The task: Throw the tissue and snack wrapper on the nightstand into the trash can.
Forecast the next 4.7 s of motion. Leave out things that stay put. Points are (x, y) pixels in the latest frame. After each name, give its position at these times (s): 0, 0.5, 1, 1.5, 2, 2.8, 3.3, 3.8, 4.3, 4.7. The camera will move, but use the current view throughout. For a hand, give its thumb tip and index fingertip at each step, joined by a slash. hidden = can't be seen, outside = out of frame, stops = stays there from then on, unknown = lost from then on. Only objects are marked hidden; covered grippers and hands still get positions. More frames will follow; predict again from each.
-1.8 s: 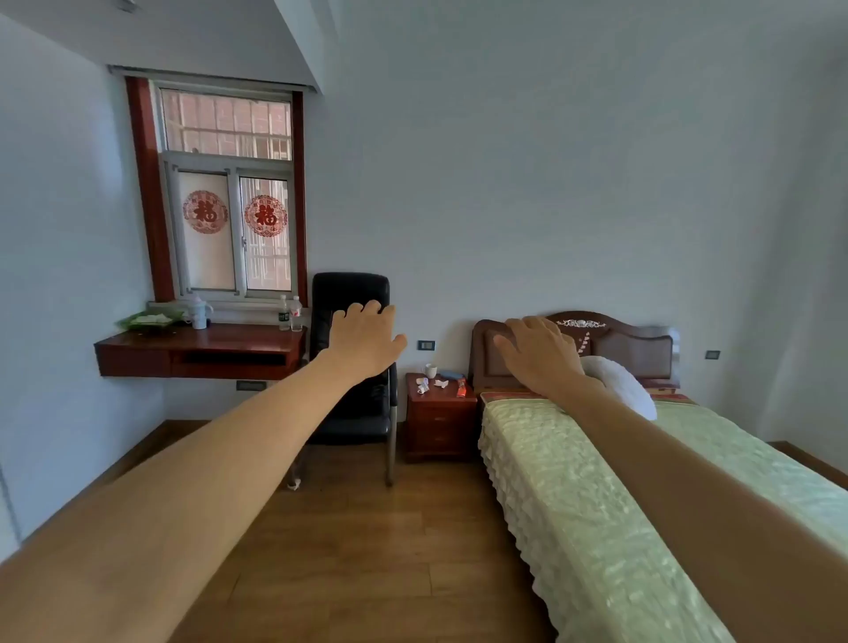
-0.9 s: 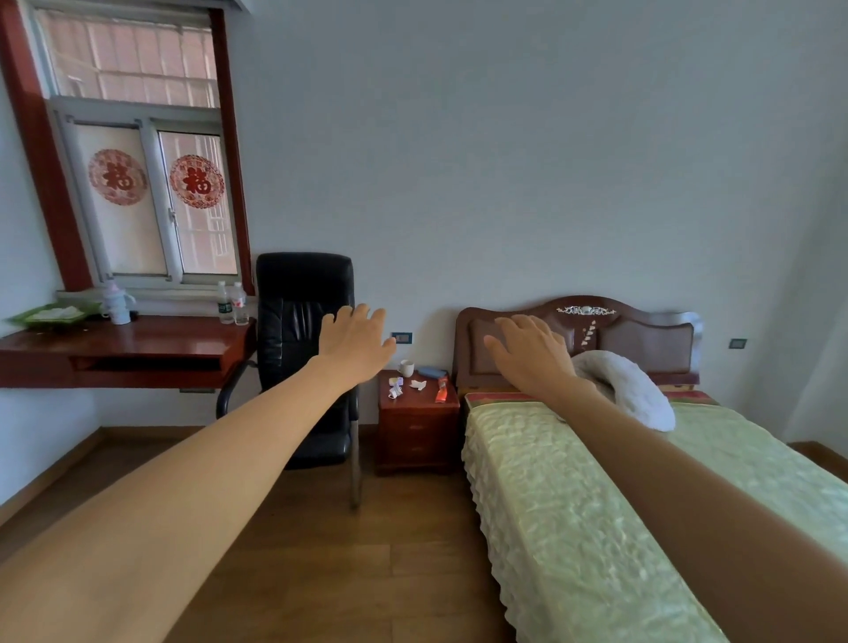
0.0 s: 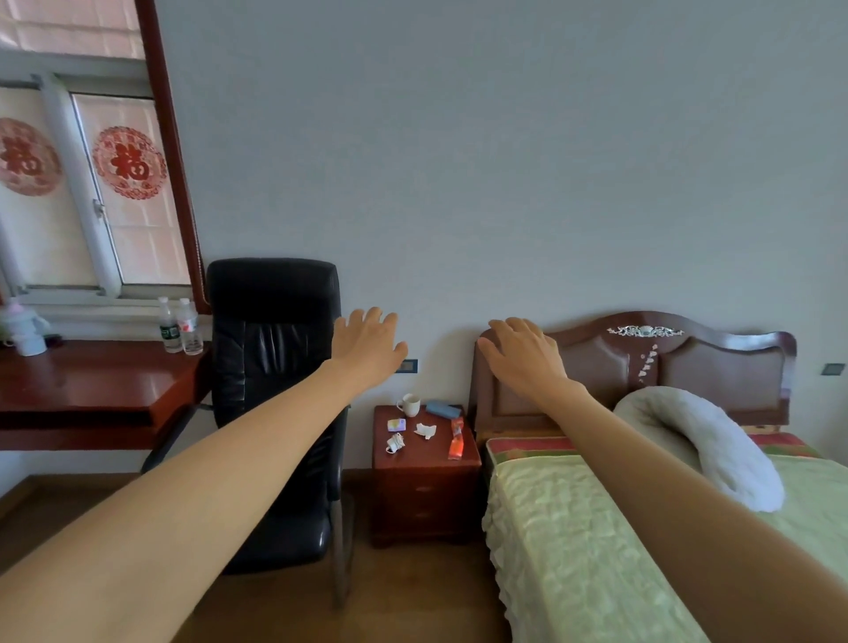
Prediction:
crumpled white tissue: (425, 431) (425, 431) (425, 431) (425, 431) (425, 431) (425, 431) (430, 432) (428, 422) (438, 371) (455, 362)
red snack wrapper: (456, 440) (456, 440) (456, 440) (456, 440) (456, 440) (456, 440) (456, 437) (457, 442) (467, 392) (491, 390)
left hand: (400, 338)/(388, 322) (433, 293)/(420, 282) (420, 303)/(412, 294) (413, 334)/(406, 327) (413, 366)/(405, 362) (432, 433)/(427, 422) (429, 437)/(429, 430) (431, 425)/(427, 419) (441, 376)/(438, 369) (454, 368)/(457, 361)
right hand: (485, 337)/(493, 321) (493, 289)/(495, 280) (463, 295)/(466, 289) (446, 325)/(448, 322) (440, 357)/(440, 355) (456, 417)/(460, 414) (451, 432)/(462, 424) (457, 434)/(460, 433) (465, 386)/(470, 383) (489, 383)/(497, 379)

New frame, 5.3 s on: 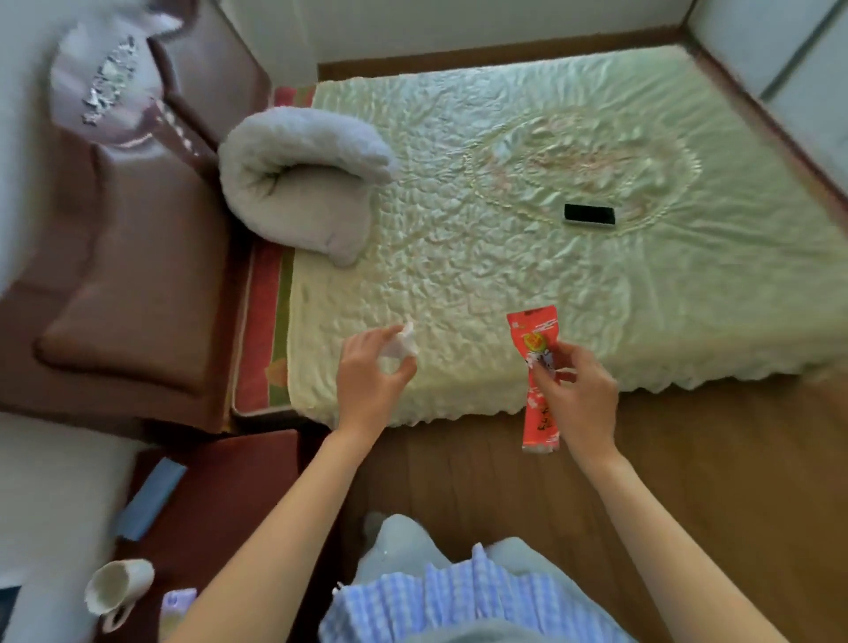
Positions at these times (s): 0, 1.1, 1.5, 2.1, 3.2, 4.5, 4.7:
crumpled white tissue: (401, 343) outside outside outside outside outside outside
red snack wrapper: (538, 375) outside outside outside outside outside outside
left hand: (416, 357)/(404, 328) outside outside outside outside outside outside
right hand: (534, 364)/(546, 344) outside outside outside outside outside outside

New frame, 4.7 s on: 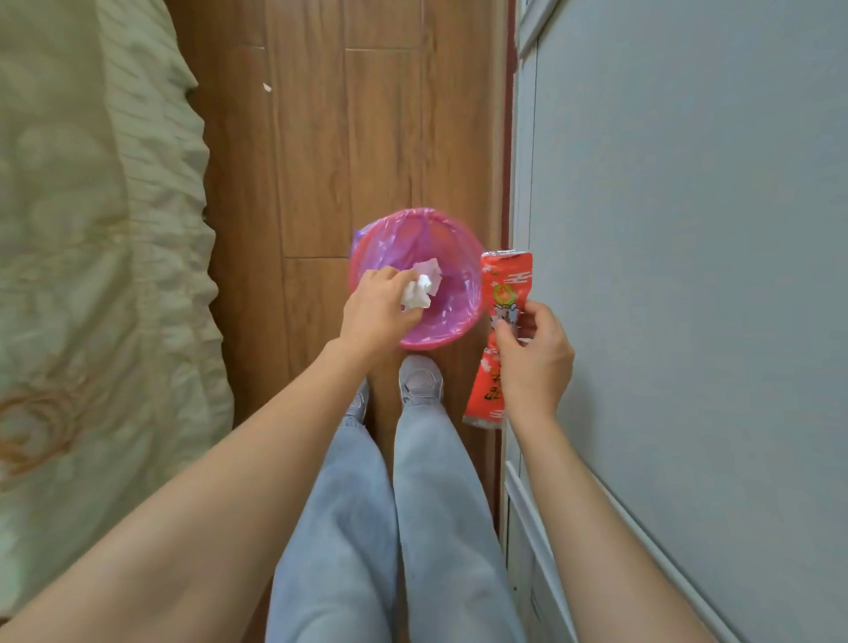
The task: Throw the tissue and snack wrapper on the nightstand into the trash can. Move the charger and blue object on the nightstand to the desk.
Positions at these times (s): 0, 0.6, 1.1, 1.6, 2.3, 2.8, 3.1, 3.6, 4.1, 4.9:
crumpled white tissue: (417, 292) (382, 291) hidden hidden hidden hidden hidden hidden hidden hidden
red snack wrapper: (500, 334) (448, 326) (449, 336) (449, 336) (449, 336) hidden hidden hidden hidden hidden
left hand: (418, 309)/(417, 278) (361, 308)/(358, 283) (273, 299)/(260, 268) outside unknown
right hand: (500, 319)/(514, 305) (431, 303)/(439, 289) (394, 281)/(413, 245) outside unknown

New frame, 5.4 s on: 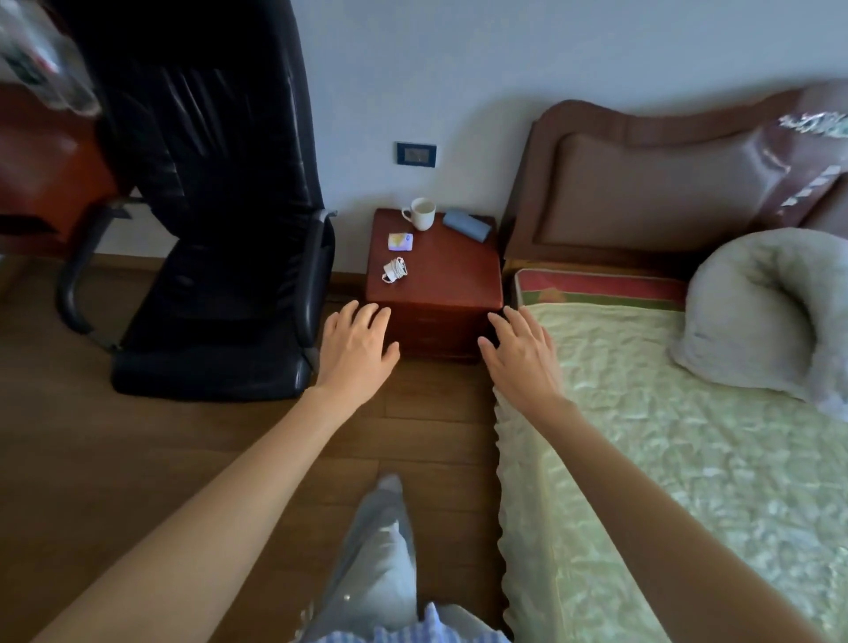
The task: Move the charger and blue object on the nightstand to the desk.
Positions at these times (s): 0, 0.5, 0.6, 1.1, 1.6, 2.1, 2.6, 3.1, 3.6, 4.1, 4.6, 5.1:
white charger with cable: (394, 270) (394, 270) (394, 270) (394, 270) (394, 270) (394, 270) (394, 270) (401, 271) (398, 249) (381, 211) (294, 278) (101, 480)
blue rectangular case: (466, 225) (466, 225) (466, 225) (466, 225) (466, 225) (458, 223) (454, 230) (450, 247) (447, 226) (431, 189) (365, 235) (203, 368)
left hand: (393, 343)/(381, 310) (384, 243)/(376, 219) (389, 233)/(380, 212) (412, 207)/(400, 192) (415, 227)/(406, 219) (416, 250)/(409, 242) (407, 267)/(395, 253) (405, 284)/(398, 265) (407, 258)/(396, 245) (397, 222)/(376, 206) (321, 278)/(285, 270) (151, 455)/(79, 466)
right hand: (483, 338)/(495, 314) (454, 236)/(463, 225) (456, 226)/(464, 216) (469, 190)/(472, 184) (463, 212)/(467, 206) (458, 235)/(470, 218) (453, 240)/(466, 228) (448, 256)/(461, 243) (445, 236)/(458, 221) (434, 203)/(440, 180) (376, 250)/(368, 219) (234, 386)/(204, 344)

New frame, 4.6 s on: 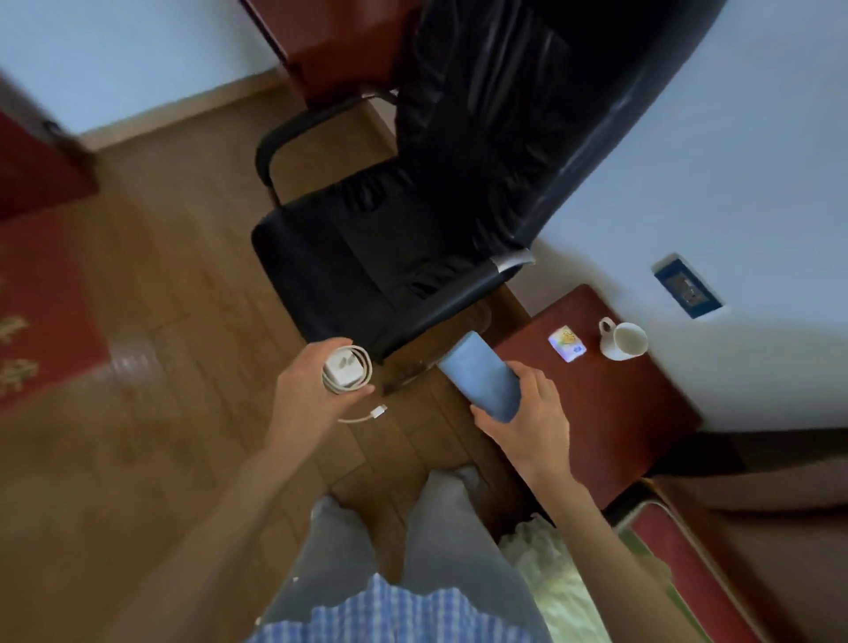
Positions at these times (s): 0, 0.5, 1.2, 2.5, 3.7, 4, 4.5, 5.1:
white charger with cable: (346, 369) (3, 426) outside outside outside outside outside outside
blue rectangular case: (482, 378) (180, 383) (18, 127) outside outside outside outside outside
left hand: (375, 390)/(353, 346) (37, 444)/outside outside outside outside outside outside outside
right hand: (473, 407)/(506, 362) (183, 425)/(204, 360) (22, 163)/(38, 104) outside outside outside outside outside

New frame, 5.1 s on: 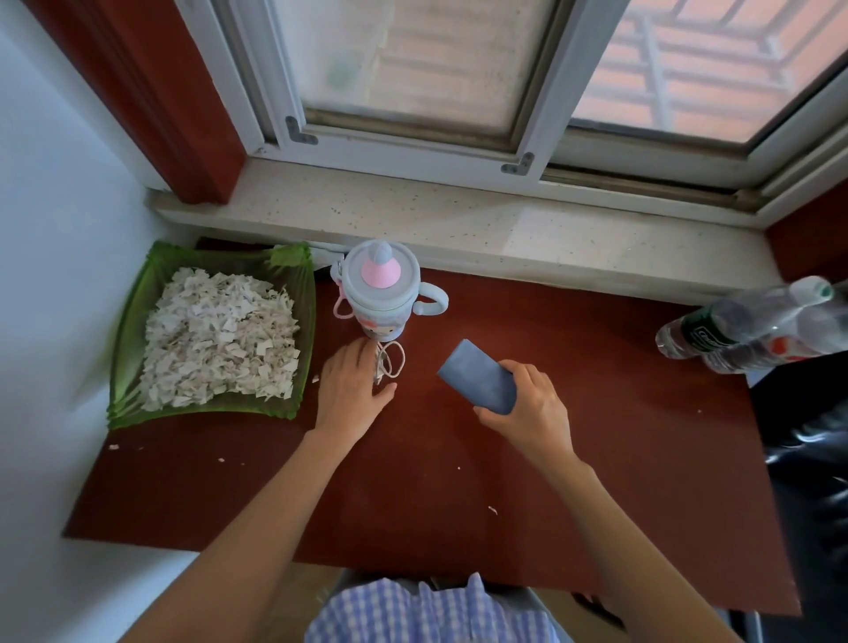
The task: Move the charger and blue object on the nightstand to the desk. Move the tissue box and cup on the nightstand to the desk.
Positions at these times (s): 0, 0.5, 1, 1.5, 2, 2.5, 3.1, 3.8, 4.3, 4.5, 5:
white charger with cable: (386, 361) (365, 369) (365, 369) (365, 369) (365, 369) (365, 369) (365, 369) (365, 369) hidden hidden hidden
blue rectangular case: (478, 378) (497, 360) (506, 340) (469, 308) (459, 302) (459, 304) (477, 311) (477, 311) hidden hidden hidden
left hand: (391, 389)/(373, 345) (420, 439)/(417, 389) (416, 473)/(411, 429) (416, 471)/(410, 427) (419, 470)/(411, 425) (419, 473)/(412, 428) (427, 450)/(427, 421) outside outside outside outside
right hand: (477, 408)/(504, 363) (499, 389)/(520, 347) (511, 368)/(528, 326) (479, 334)/(485, 289) (468, 326)/(471, 281) (472, 322)/(478, 285) (560, 464)/(563, 448) outside outside outside outside

